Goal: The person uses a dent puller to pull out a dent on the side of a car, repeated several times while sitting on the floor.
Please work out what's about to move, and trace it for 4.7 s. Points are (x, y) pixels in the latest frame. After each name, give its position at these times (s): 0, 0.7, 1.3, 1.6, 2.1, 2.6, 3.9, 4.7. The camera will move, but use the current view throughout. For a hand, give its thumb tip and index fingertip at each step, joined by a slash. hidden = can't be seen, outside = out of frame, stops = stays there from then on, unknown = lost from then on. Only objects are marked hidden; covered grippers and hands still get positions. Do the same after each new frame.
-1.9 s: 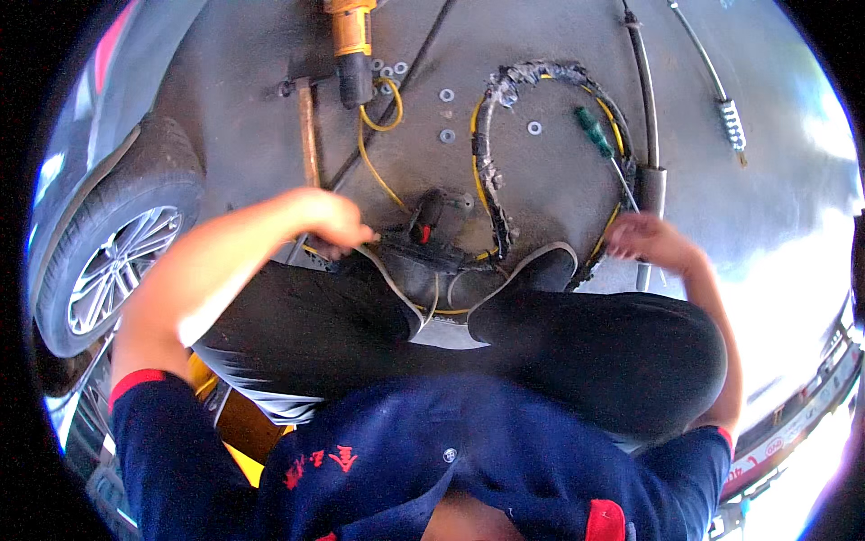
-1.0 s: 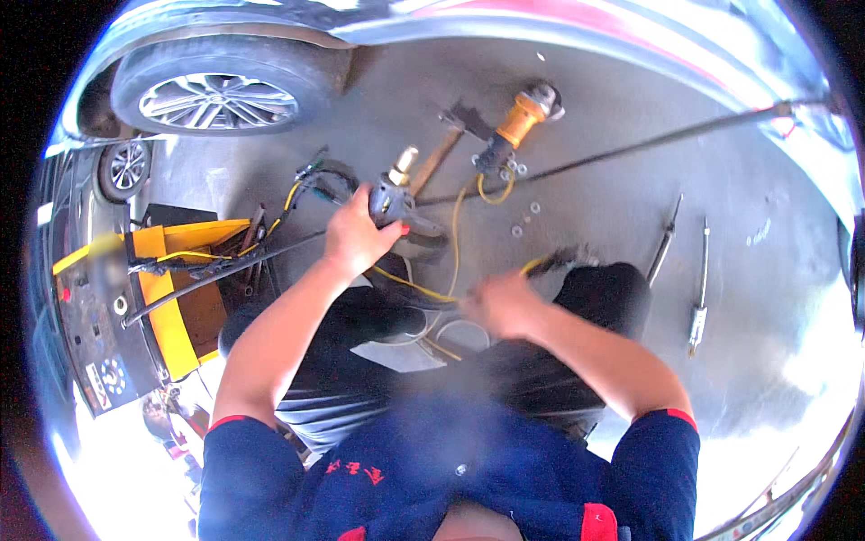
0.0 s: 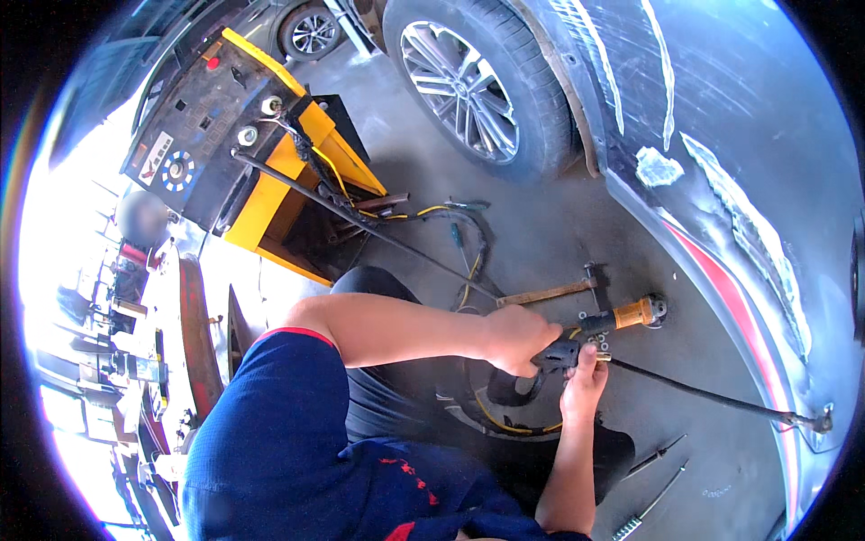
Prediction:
black spot welder gun: (551, 358) (525, 360) (523, 373) (524, 372) (550, 372) (557, 378) (560, 437) (586, 410)
chrome slide hammer dent puller with brass tip: (653, 503) (653, 503) (654, 499) (636, 495) (620, 478) (610, 478) outside (728, 517)
left hand: (524, 366)/(540, 338) (502, 372)/(514, 340) (491, 365)/(512, 344) (488, 358)/(513, 338) (518, 364)/(545, 343) (530, 373)/(555, 355) (543, 428)/(574, 419) (562, 425)/(598, 398)
right hand: (589, 346)/(580, 349) (600, 365)/(599, 366) (639, 502)/(657, 505) (630, 496)/(635, 497) (612, 495)/(621, 483) (607, 495)/(616, 483) (547, 504)/(577, 485) (602, 414)/(614, 419)

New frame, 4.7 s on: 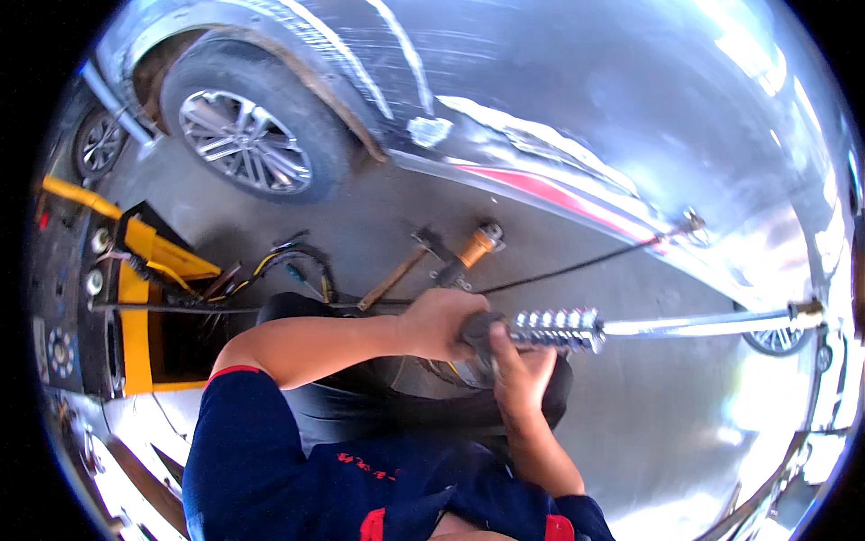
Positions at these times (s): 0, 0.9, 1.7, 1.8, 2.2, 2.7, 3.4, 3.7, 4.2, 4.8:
black spot welder gun: (480, 335) (467, 362) (477, 361) (480, 358) (492, 362) (464, 332) (405, 362) (410, 372) (393, 439) (412, 455)
chrome slide hammer dent puller with brass tip: (649, 327) (636, 363) (640, 378) (646, 378) (651, 396) (645, 380) (580, 362) (574, 314) (506, 287) (515, 287)
left hand: (472, 359)/(482, 322) (464, 368)/(475, 342) (469, 365)/(482, 344) (473, 362)/(486, 341) (486, 362)/(501, 340) (450, 329)/(467, 313) (437, 343)/(439, 366) (436, 346)/(445, 355) (409, 408)/(412, 412) (421, 420)/(429, 423)
right hand: (492, 329)/(504, 327) (529, 414)/(540, 404) (485, 515)/(471, 517) (482, 516)/(468, 518) (469, 530)/(462, 531) (599, 377)/(576, 349) (526, 322)/(490, 354) (521, 307)/(500, 322) (494, 310)/(481, 328) (516, 310)/(506, 333)

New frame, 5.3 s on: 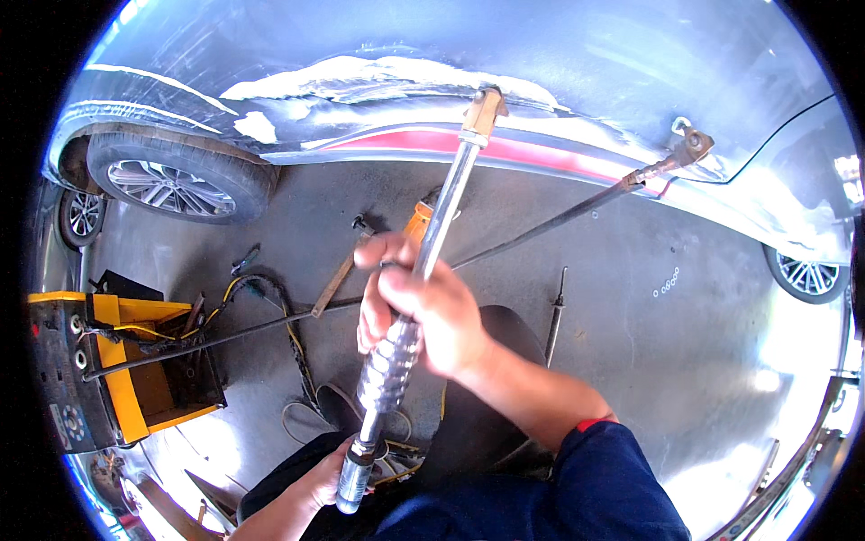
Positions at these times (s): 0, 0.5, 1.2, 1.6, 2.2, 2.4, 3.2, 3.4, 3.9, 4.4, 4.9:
black spot welder gun: (354, 479) (349, 447) (355, 467) (354, 465) (349, 451) (351, 436) (367, 454) (368, 457) (367, 457) (370, 457) (369, 440)
chrome slide hammer dent puller with brass tip: (423, 270) (416, 267) (422, 272) (417, 272) (421, 266) (427, 259) (431, 266) (432, 264) (431, 263) (435, 262) (436, 252)
left hand: (353, 438)/(374, 447) (338, 422)/(332, 408) (370, 440)/(383, 445) (379, 447)/(390, 446) (360, 425)/(371, 418) (336, 403)/(332, 383) (388, 437)/(400, 433) (391, 439)/(403, 436) (395, 437)/(407, 436) (392, 440)/(404, 439) (376, 412)/(383, 400)
right hand: (385, 291)/(360, 279) (394, 294)/(360, 291) (402, 305)/(385, 321) (367, 343)/(351, 337) (365, 338)/(351, 325) (374, 323)/(355, 329) (397, 334)/(389, 348) (397, 335)/(390, 348) (395, 337)/(388, 351) (394, 335)/(384, 319) (400, 331)/(387, 335)

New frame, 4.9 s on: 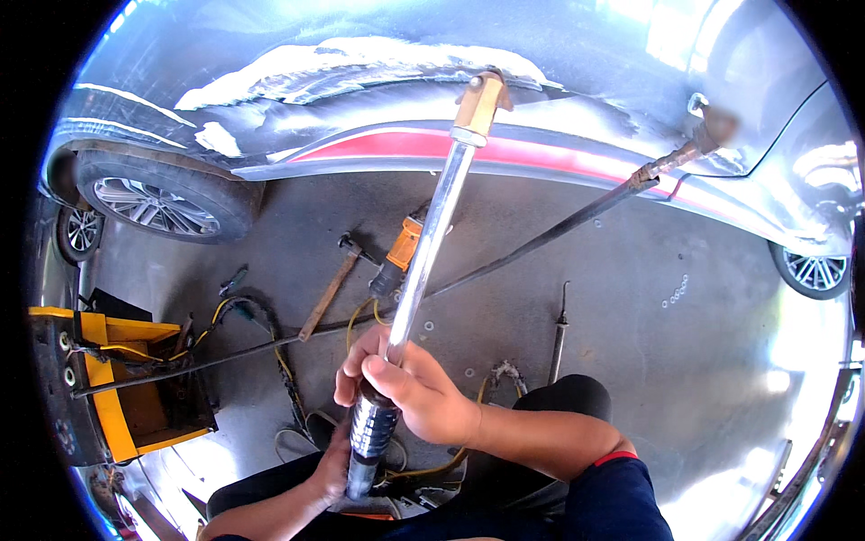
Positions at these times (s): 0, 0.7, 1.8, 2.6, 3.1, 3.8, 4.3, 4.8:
black spot welder gun: (358, 473) (357, 488) (359, 481) (369, 494) (368, 492) (357, 489) stops
chrome slide hammer dent puller with brass tip: (420, 273) (431, 283) (427, 276) (460, 278) (468, 281) (414, 281) stops
left hand: (364, 445)/(373, 432) (382, 464)/(396, 460) (378, 463)/(392, 459) (377, 462)/(378, 438) (379, 460)/(387, 446) (370, 450)/(383, 443) stops
right hand: (368, 370)/(357, 372) (378, 368)/(371, 387) (365, 363)/(351, 325) (451, 288)/(402, 331) (429, 287)/(408, 343) (351, 388)/(352, 307) (351, 389)/(341, 286) (355, 387)/(346, 285)

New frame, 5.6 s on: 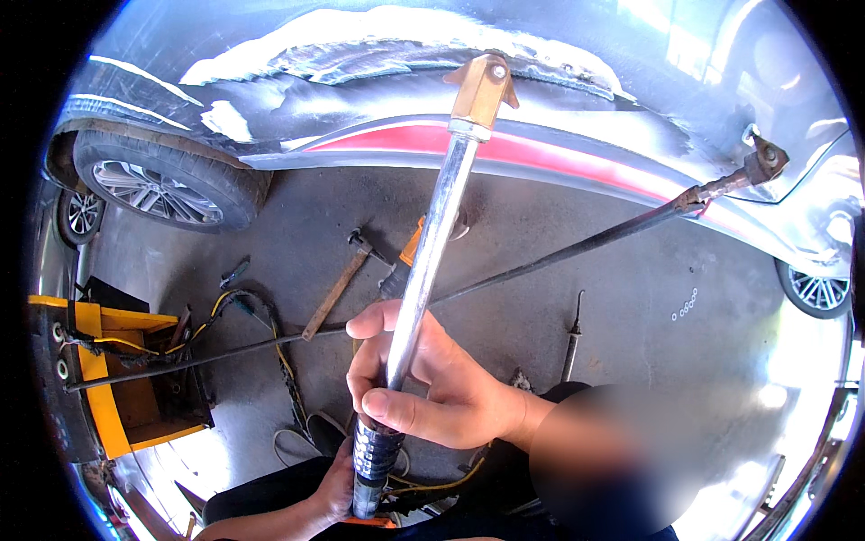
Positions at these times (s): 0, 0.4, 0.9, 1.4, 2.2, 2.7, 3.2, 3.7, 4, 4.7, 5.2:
black spot welder gun: (365, 498) (366, 502) (357, 511) (363, 503) (370, 504) (371, 506) (370, 505) (371, 497) (371, 504) (344, 467) (366, 486)
chrome slide hammer dent puller with brass tip: (420, 281) (418, 285) (414, 311) (417, 292) (429, 291) (435, 292) (432, 290) (430, 281) (429, 287) (409, 266) (429, 283)
left hand: (372, 453)/(383, 445) (367, 454)/(380, 445) (352, 462)/(370, 459) (362, 460)/(378, 456) (370, 455)/(386, 448) (365, 459)/(375, 448) (364, 460)/(374, 448) (357, 460)/(369, 449) (360, 456)/(385, 451) (334, 444)/(350, 433) (363, 443)/(377, 441)
right hand: (373, 407)/(354, 316) (366, 400)/(347, 324) (337, 439)/(314, 415) (346, 410)/(337, 410) (358, 419)/(347, 419) (361, 425)/(347, 424) (361, 424)/(347, 425) (371, 355)/(329, 306) (361, 424)/(334, 395) (381, 353)/(373, 361) (394, 388)/(394, 397)

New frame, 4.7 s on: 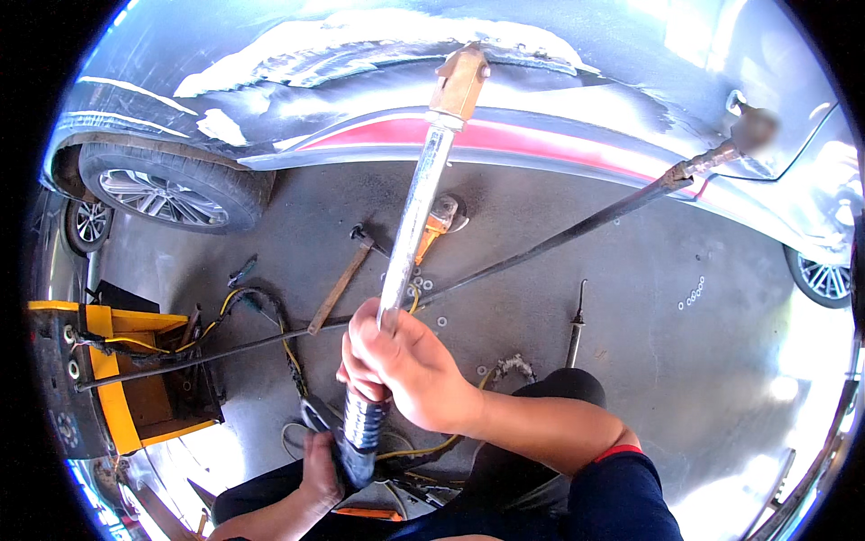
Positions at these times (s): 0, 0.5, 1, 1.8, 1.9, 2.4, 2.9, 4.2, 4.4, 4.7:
black spot welder gun: (346, 457) (367, 476) (379, 480) (379, 486) (380, 488) (382, 490) (351, 478) (376, 481) stops
chrome slide hammer dent puller with brass tip: (403, 257) (423, 273) (428, 270) (429, 270) (427, 275) (433, 276) (415, 272) (427, 269) (426, 269) (434, 275)
left hand: (337, 434)/(352, 424) (365, 433)/(380, 432) (375, 446)/(388, 437) (372, 448)/(390, 440) (367, 447)/(398, 449) (366, 442)/(395, 448) (372, 448)/(381, 450) (373, 441)/(390, 443) (365, 438)/(392, 445) (363, 443)/(390, 445)
right hand: (363, 337)/(357, 346) (374, 371)/(377, 381) (395, 351)/(389, 366) (394, 345)/(396, 374) (372, 381)/(378, 387) (365, 409)/(358, 392) (357, 399)/(357, 351) (385, 374)/(378, 366) (362, 403)/(352, 355) (374, 372)/(360, 325)

